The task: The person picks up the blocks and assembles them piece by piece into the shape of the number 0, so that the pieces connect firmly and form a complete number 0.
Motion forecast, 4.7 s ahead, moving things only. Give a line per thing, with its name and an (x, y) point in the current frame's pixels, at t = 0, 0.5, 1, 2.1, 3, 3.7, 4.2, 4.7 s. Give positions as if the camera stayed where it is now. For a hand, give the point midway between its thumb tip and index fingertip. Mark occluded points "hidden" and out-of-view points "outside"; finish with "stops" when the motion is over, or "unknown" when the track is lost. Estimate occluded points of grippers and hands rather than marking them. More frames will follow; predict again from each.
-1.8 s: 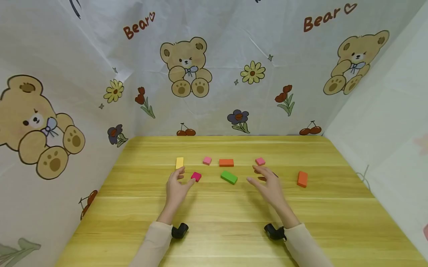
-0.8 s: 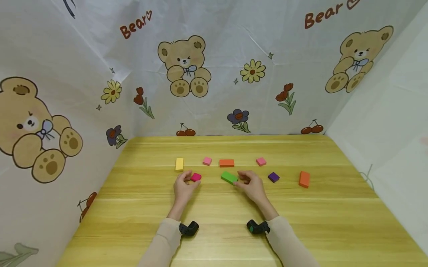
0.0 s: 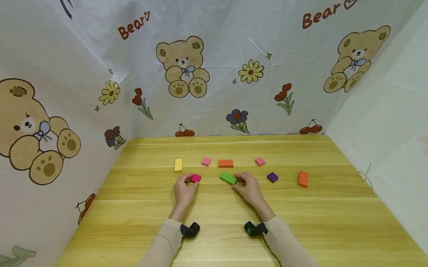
magenta square block: (196, 178) (196, 178) (196, 183) (208, 206) (212, 211) stops
green rectangular block: (228, 178) (229, 179) (227, 184) (229, 217) stops
left hand: (199, 179) (199, 180) (199, 184) (209, 207) (214, 213) stops
right hand: (236, 182) (236, 182) (236, 187) (237, 219) (237, 220) (237, 219) (247, 206) (277, 175)

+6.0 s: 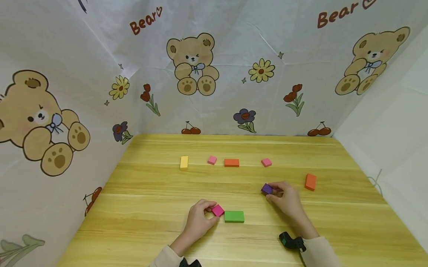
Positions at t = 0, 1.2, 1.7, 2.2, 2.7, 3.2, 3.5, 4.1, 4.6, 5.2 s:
purple square block: (267, 189) (250, 210) stops
orange rectangular block: (310, 182) (310, 182) (310, 182) (310, 182) (310, 182) (310, 182) (311, 182) (310, 182) (306, 180) (275, 180)
right hand: (271, 191) (252, 213) (252, 213) (252, 213) (279, 190) (319, 172) (317, 179) (316, 183) (311, 180) (280, 180)

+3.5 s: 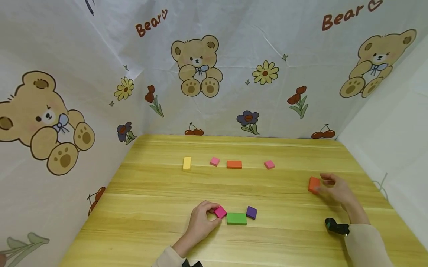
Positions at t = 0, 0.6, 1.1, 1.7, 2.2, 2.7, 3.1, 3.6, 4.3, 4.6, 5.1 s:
orange rectangular block: (314, 185) (314, 184) (310, 183) (278, 182) (258, 190) (253, 194) (252, 195) stops
right hand: (321, 182) (320, 186) (315, 183) (283, 182) (263, 191) (257, 194) stops

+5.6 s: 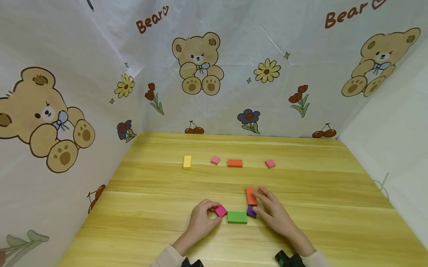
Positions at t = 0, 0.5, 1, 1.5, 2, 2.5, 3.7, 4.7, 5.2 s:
yellow rectangular block: (187, 162) (187, 162) (187, 162) (187, 162) (187, 162) (188, 162) (197, 171) (217, 192) (218, 195)
left hand: (224, 213) (224, 213) (224, 212) (192, 169) (187, 162) (188, 163) (197, 172) (218, 194) (219, 197)

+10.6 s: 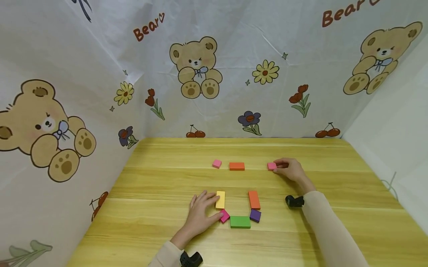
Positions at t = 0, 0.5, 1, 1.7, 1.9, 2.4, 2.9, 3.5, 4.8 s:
light pink square block: (272, 166) (268, 169) (254, 178) (249, 185) stops
right hand: (277, 166) (274, 169) (260, 179) (254, 185) (254, 185) (254, 185) (258, 179) (258, 194) unknown

